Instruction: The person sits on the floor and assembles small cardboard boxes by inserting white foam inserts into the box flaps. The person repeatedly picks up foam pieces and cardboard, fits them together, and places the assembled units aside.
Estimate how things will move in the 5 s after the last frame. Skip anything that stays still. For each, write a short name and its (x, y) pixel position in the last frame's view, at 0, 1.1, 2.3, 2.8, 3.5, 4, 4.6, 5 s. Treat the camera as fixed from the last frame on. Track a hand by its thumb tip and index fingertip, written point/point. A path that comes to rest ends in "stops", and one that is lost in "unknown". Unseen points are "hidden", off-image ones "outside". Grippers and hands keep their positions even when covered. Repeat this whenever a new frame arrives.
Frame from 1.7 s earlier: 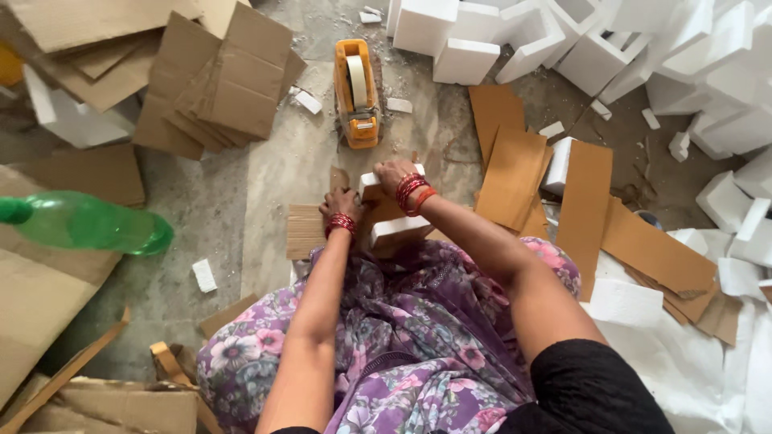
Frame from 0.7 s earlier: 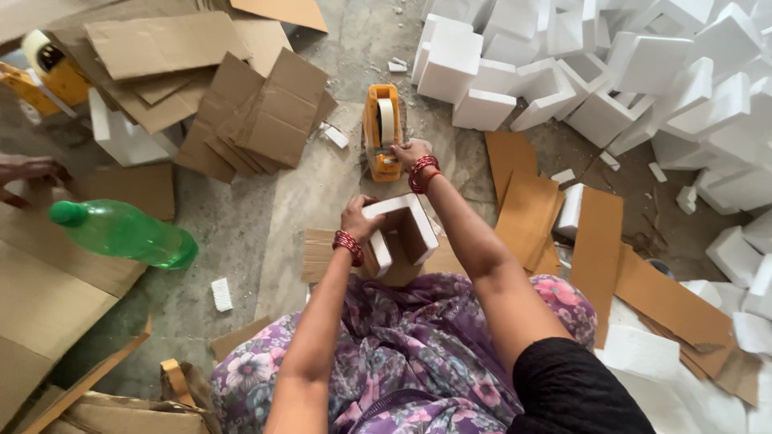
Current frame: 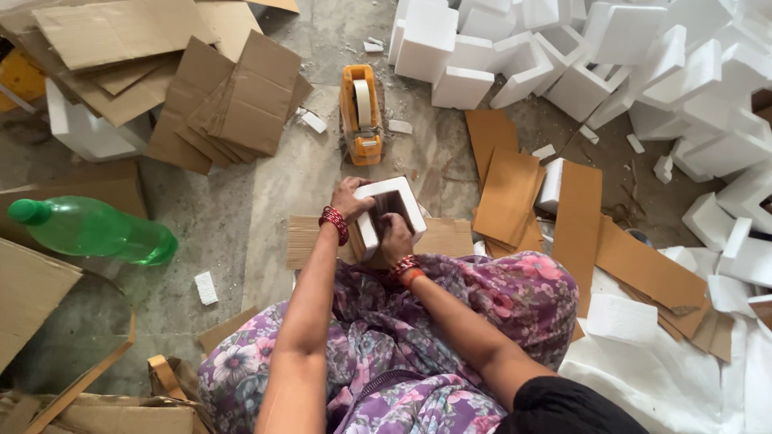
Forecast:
white foam insert with cardboard lining: (387, 217) (388, 226) (409, 264) (415, 279) (400, 277) hidden hidden hidden
left hand: (372, 201)/(370, 183) (371, 209)/(366, 194) (402, 291)/(400, 279) (404, 303)/(402, 290) (405, 287)/(391, 269) (328, 229)/(316, 225) (341, 256)/(294, 230) (342, 251)/(298, 231)
right hand: (388, 220)/(384, 212) (372, 155)/(371, 161) (388, 207)/(398, 178) (386, 231)/(387, 188) (401, 267)/(389, 257) (631, 169)/(636, 161) (480, 89)/(482, 58) (482, 102)/(499, 90)

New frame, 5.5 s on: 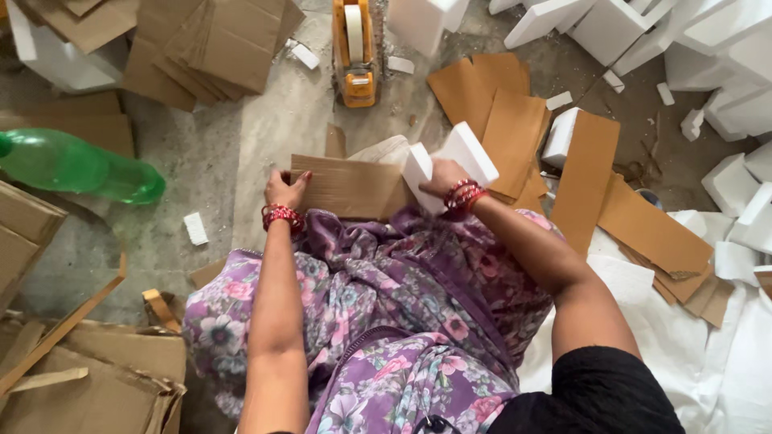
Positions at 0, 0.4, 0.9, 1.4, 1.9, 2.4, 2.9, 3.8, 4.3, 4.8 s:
white U-shaped foam insert: (449, 166) (426, 157) (375, 177) (374, 181) (372, 177) (363, 180) (364, 187) (369, 172) stops
left hand: (307, 176)/(287, 176) (291, 176)/(279, 163) (356, 175)/(341, 155) (355, 175)/(335, 156) (358, 174)/(330, 155) (325, 205)/(316, 195) (345, 223)/(347, 155) (353, 210)/(366, 166) (356, 211)/(366, 168) (358, 215)/(365, 175)
right hand: (419, 183)/(429, 169) (382, 163)/(401, 153) (349, 162)/(347, 182) (437, 196)/(454, 189) (392, 159)/(401, 154) (391, 167)/(373, 141) (374, 164)/(352, 149) (460, 106)/(477, 87) (520, 143)/(560, 128) (519, 134)/(549, 110)

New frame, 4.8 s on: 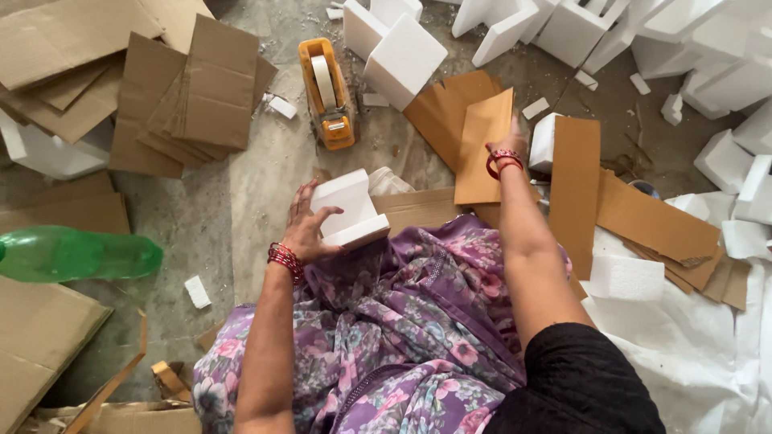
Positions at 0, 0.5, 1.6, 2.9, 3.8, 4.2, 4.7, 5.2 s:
white U-shaped foam insert: (349, 210) (347, 218) (359, 207) (355, 227) (354, 215) stops
orange-brown cardboard strip: (484, 147) (468, 172) (432, 109) (353, 206) (366, 248) stops
left hand: (338, 251)/(339, 211) (338, 256)/(336, 218) (352, 248)/(349, 211) (328, 213)/(316, 186) (335, 199)/(323, 185) (337, 195)/(327, 179) (343, 201)/(335, 179) (332, 203)/(339, 182)
right hand: (488, 145)/(513, 118) (466, 179)/(484, 164) (451, 111)/(448, 116) (363, 205)/(367, 200) (356, 211)/(367, 202) (351, 212)/(366, 208) (362, 192)/(351, 174) (355, 134)/(356, 130)

